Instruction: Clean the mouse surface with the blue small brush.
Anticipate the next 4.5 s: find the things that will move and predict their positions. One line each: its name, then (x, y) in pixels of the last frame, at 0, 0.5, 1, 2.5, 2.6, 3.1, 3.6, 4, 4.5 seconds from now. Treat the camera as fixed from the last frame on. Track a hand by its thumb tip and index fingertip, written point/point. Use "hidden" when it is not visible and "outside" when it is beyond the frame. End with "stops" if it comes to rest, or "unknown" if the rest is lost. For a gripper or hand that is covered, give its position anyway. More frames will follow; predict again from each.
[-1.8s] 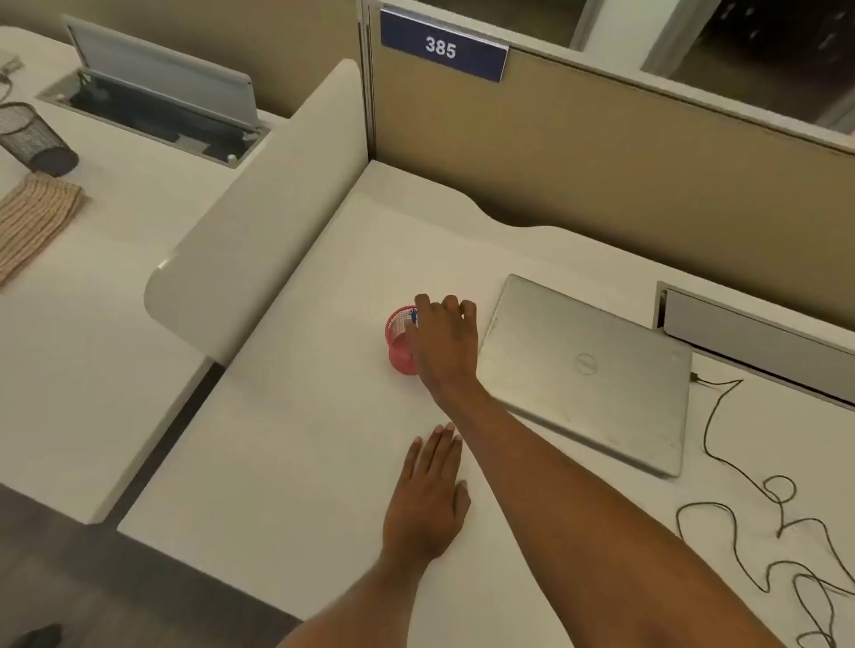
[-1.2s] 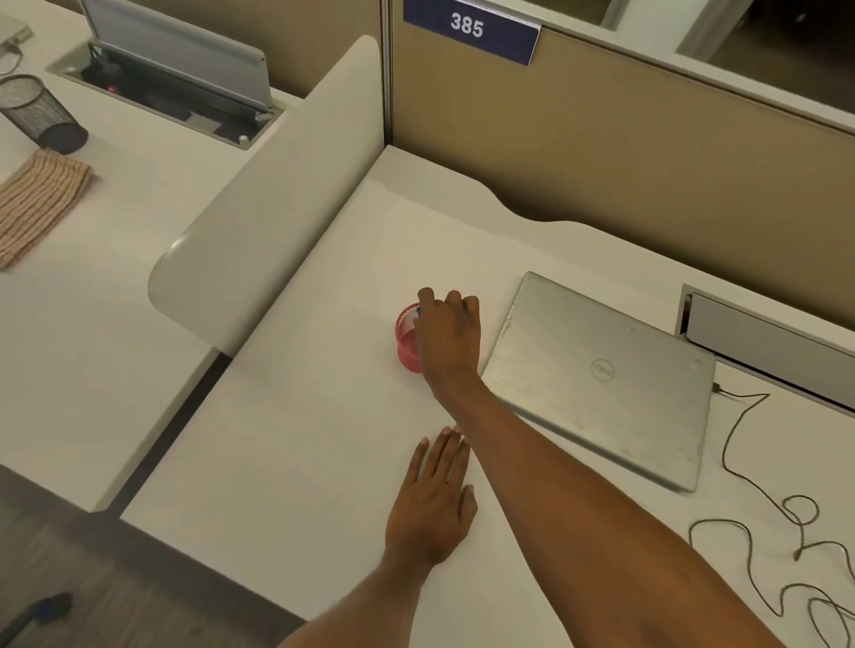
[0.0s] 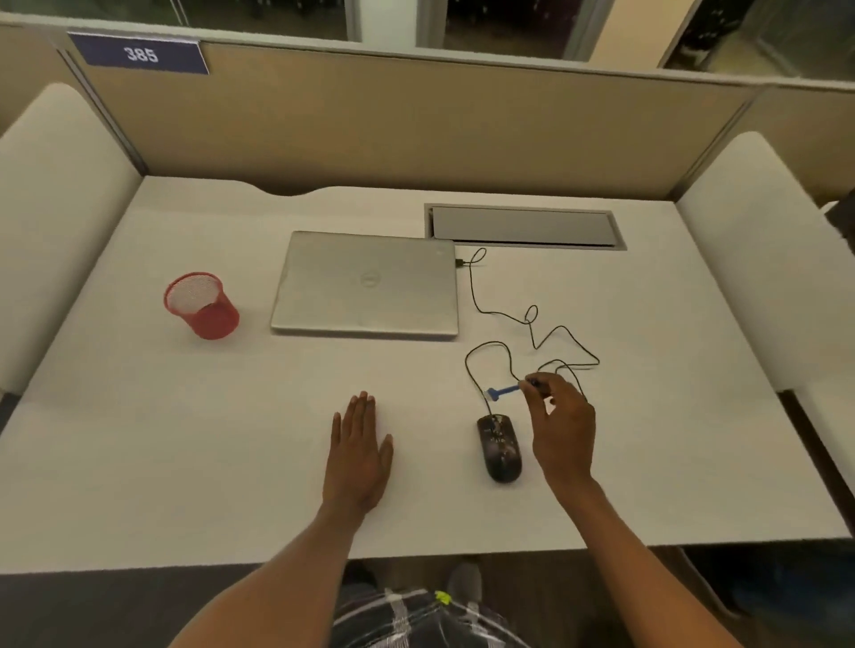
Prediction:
small blue brush: (512, 389) (568, 433) (569, 445) (553, 527) (543, 545) outside (510, 642) outside outside
black wired mouse: (500, 448) (500, 448) (502, 448) (482, 524) (474, 540) (445, 647) outside outside outside
left hand: (384, 434)/(365, 398) (501, 482)/(466, 410) (514, 489)/(482, 405) (494, 572)/(464, 476) (487, 589)/(457, 488) outside/(434, 582) outside/(445, 608) outside/(454, 612) outside/(460, 612)
right hand: (527, 384)/(529, 380) (587, 431)/(588, 424) (587, 441)/(586, 433) (584, 522)/(580, 518) (575, 540)/(572, 536) outside/(534, 646) (543, 626)/(547, 634) (543, 638)/outside (553, 641)/(556, 642)

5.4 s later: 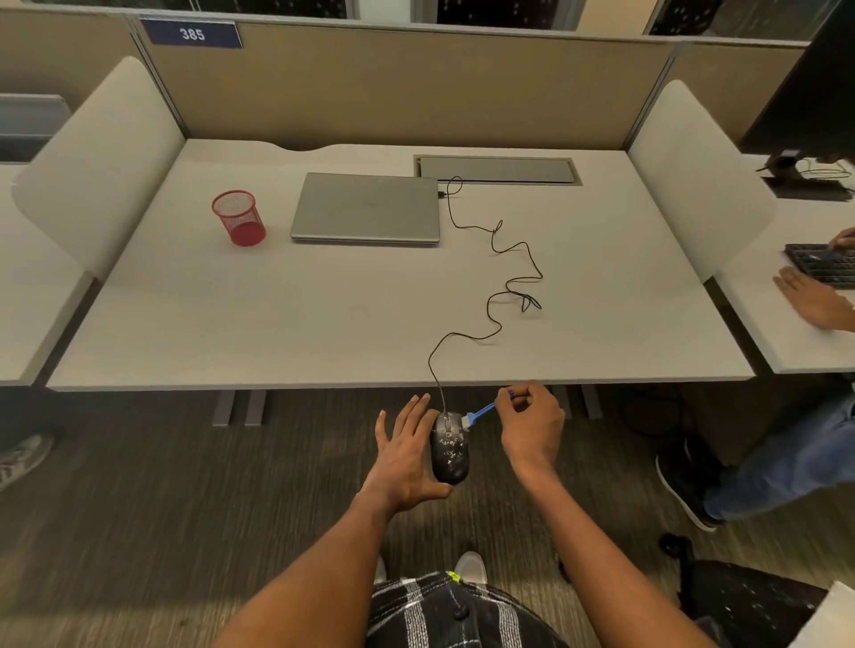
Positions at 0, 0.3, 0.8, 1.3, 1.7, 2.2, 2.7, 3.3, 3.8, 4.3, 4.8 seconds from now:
small blue brush: (484, 410) (480, 407) (484, 415) (477, 418) (485, 428) (487, 437) (487, 443) (490, 445) (487, 447) (478, 444) (469, 431)
right hand: (502, 392)/(504, 395) (503, 393)/(505, 394) (496, 402)/(498, 402) (495, 405)/(497, 405) (506, 414)/(507, 414) (510, 425)/(511, 425) (507, 430)/(507, 432) (510, 440)/(508, 438) (507, 445)/(507, 442) (494, 441)/(496, 439) (490, 424)/(490, 423)

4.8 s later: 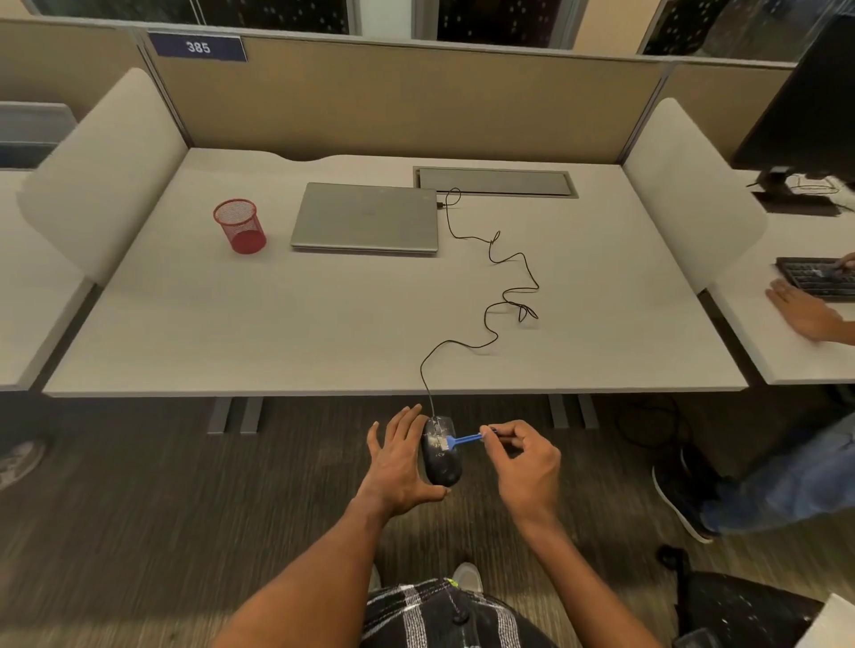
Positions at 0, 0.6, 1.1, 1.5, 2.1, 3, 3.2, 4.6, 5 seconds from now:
small blue brush: (466, 440) (476, 424) (474, 416) (467, 419) (464, 410) (470, 440) (472, 441) (467, 416) (459, 415)
right hand: (487, 433)/(486, 432) (491, 414)/(493, 415) (490, 405)/(494, 405) (484, 405)/(488, 405) (480, 398)/(484, 398) (482, 419)/(485, 419) (483, 421)/(485, 420) (479, 408)/(482, 405) (469, 405)/(473, 404)

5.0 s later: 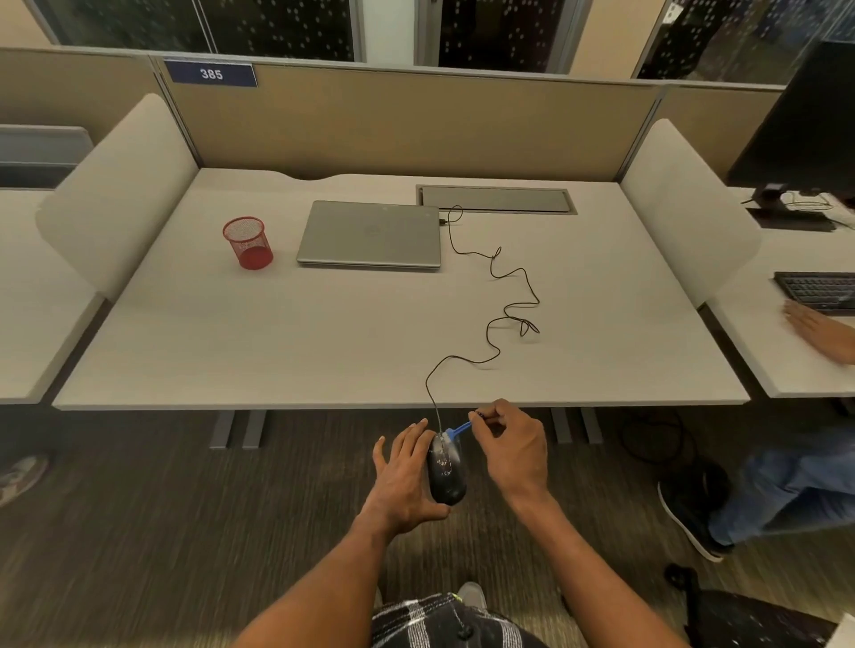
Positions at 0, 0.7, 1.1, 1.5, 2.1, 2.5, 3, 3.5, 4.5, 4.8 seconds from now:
small blue brush: (462, 428) (450, 442) (459, 445) (471, 442) (458, 453) (470, 461) (463, 452) (470, 443) (466, 428) (473, 418)
right hand: (473, 417)/(477, 417) (469, 426)/(471, 429) (478, 434)/(480, 435) (488, 434)/(489, 432) (474, 441)/(475, 440) (481, 443)/(482, 441) (480, 440)/(482, 439) (479, 437)/(481, 435) (479, 417)/(482, 417) (481, 408)/(486, 409)

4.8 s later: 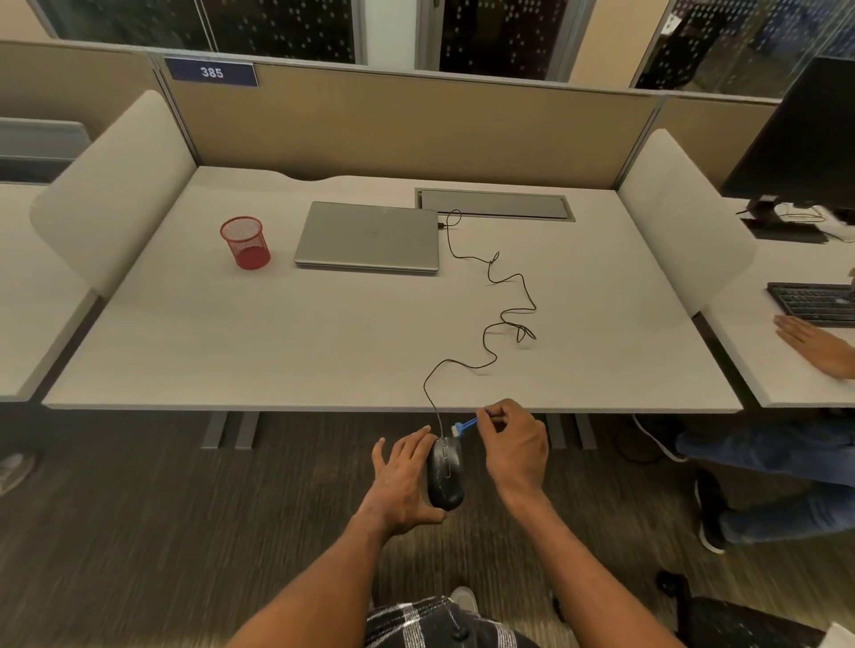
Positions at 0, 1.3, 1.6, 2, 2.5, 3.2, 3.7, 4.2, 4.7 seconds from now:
small blue brush: (469, 424) (472, 429) (479, 429) (474, 436) (472, 470) (487, 479) (473, 464) (478, 478) (456, 486)
right hand: (478, 414)/(482, 415) (497, 419)/(499, 420) (502, 419)/(505, 419) (498, 426)/(500, 427) (498, 460)/(500, 461) (518, 480)/(516, 478) (503, 464)/(503, 461) (494, 464)/(495, 465) (473, 476)/(474, 475)

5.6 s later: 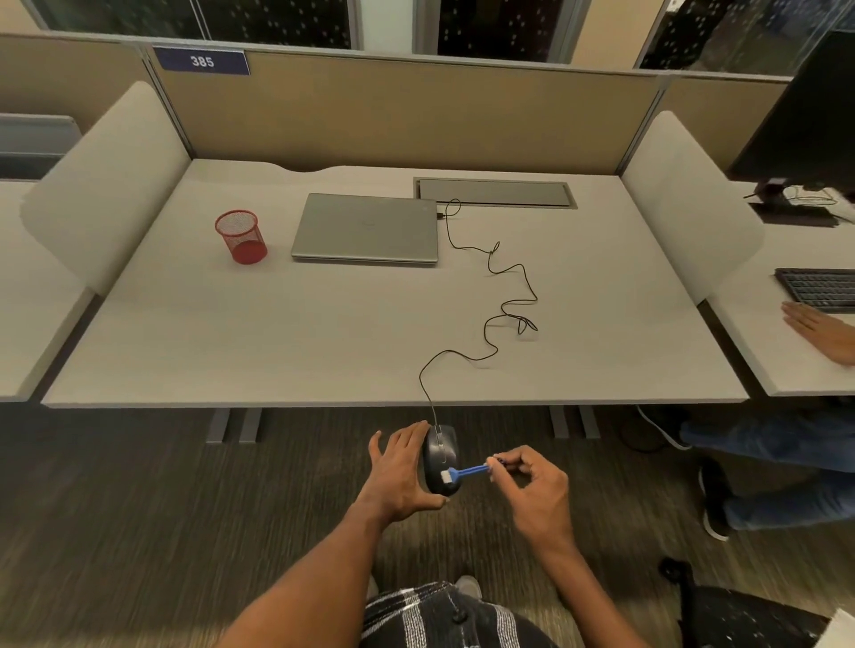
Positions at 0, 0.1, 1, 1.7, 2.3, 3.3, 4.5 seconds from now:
small blue brush: (469, 470) (467, 464) (458, 425) (459, 438) (462, 432) (463, 451) (462, 461)
right hand: (491, 464)/(493, 465) (487, 455)/(489, 456) (474, 414)/(477, 417) (469, 409)/(472, 417) (471, 415)/(475, 420) (468, 442)/(470, 445) (468, 444)/(469, 448)

